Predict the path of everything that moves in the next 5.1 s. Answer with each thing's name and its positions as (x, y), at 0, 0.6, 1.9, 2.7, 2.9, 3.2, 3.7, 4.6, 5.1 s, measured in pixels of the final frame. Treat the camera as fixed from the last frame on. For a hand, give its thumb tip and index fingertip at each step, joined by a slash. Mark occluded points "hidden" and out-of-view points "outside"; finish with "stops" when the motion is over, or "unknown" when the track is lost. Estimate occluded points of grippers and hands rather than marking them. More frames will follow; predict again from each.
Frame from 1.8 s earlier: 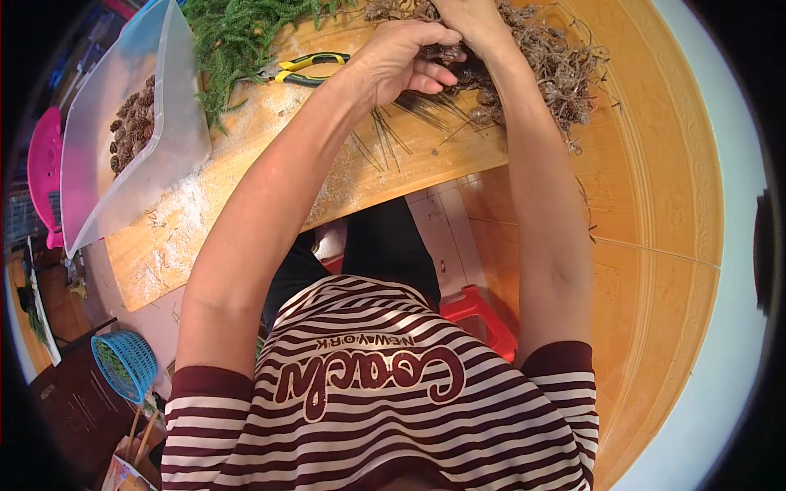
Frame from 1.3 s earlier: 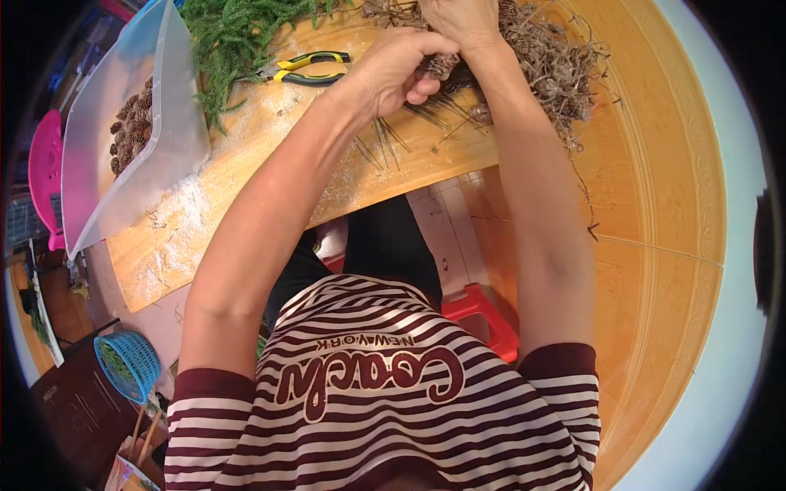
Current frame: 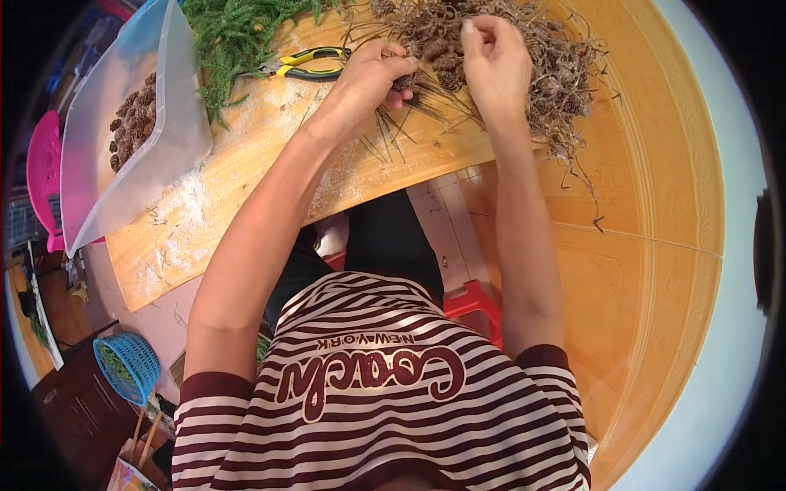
small brown pine cone: (403, 80) (406, 63) (417, 83) (98, 135) hidden hidden hidden hidden hidden
small brown pine cone: hidden hidden hidden (400, 65) (400, 65) (404, 65) (402, 61) (409, 98) (395, 90)
left hand: (413, 60)/(406, 60) (427, 70)/(420, 70) (437, 82)/(435, 94) (122, 115)/(115, 104) (114, 131)/(98, 122) (272, 137)/(274, 114) (427, 52)/(411, 54) (409, 79)/(411, 103) (385, 70)/(393, 97)
right hand: (457, 25)/(466, 27) (408, 37)/(408, 57) (419, 45)/(417, 58) (445, 42)/(441, 57) (415, 64)/(423, 70) (414, 51)/(420, 63) (418, 69)/(412, 66) (399, 33)/(414, 57) (385, 20)/(399, 44)

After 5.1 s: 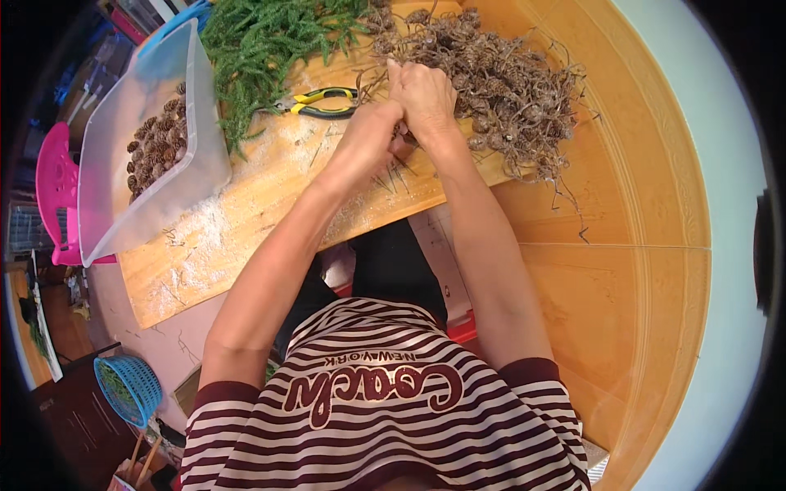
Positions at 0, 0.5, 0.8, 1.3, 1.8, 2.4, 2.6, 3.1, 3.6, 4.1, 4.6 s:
small brown pine cone: (400, 128) (392, 119) (387, 117) (380, 113) (399, 93) hidden hidden hidden (153, 140) hidden hidden
small brown pine cone: hidden hidden hidden hidden hidden hidden hidden hidden hidden (445, 105) (464, 88)
left hand: (391, 109)/(398, 134) (397, 104)/(398, 130) (400, 94)/(387, 107) (372, 92)/(380, 108) (388, 86)/(389, 98) (386, 84)/(402, 95) (383, 82)/(393, 93) (420, 125)/(421, 120) (150, 117)/(138, 111) (379, 160)/(370, 153) (434, 82)/(432, 99)
right hand: (390, 63)/(402, 85) (389, 63)/(401, 82) (400, 53)/(412, 73) (405, 43)/(391, 74) (421, 33)/(407, 56) (432, 32)/(426, 59) (435, 30)/(424, 58) (436, 21)/(430, 42) (419, 107)/(425, 101) (458, 105)/(449, 84) (468, 96)/(460, 74)

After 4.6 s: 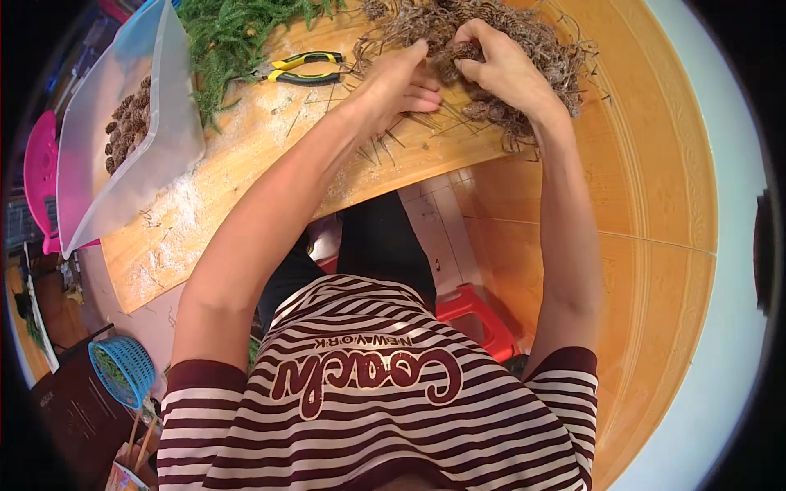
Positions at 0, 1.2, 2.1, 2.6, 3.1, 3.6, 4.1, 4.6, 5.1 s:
small brown pine cone: (464, 53) (468, 62) (447, 62) (445, 67) (442, 72) (439, 77) (415, 84) (391, 87) hidden
left hand: (431, 45)/(428, 64) (451, 76)/(439, 61) (440, 71)/(430, 58) (441, 75)/(435, 69) (442, 71)/(431, 76) (446, 67)/(435, 79) (422, 77)/(423, 83) (407, 72)/(409, 74) (436, 81)/(439, 69)
right hand: (467, 61)/(460, 39) (483, 62)/(462, 39) (462, 57)/(449, 44) (460, 58)/(457, 57) (453, 59)/(452, 57) (448, 59)/(448, 56) (460, 50)/(455, 44) (455, 72)/(448, 65) (460, 76)/(451, 63)

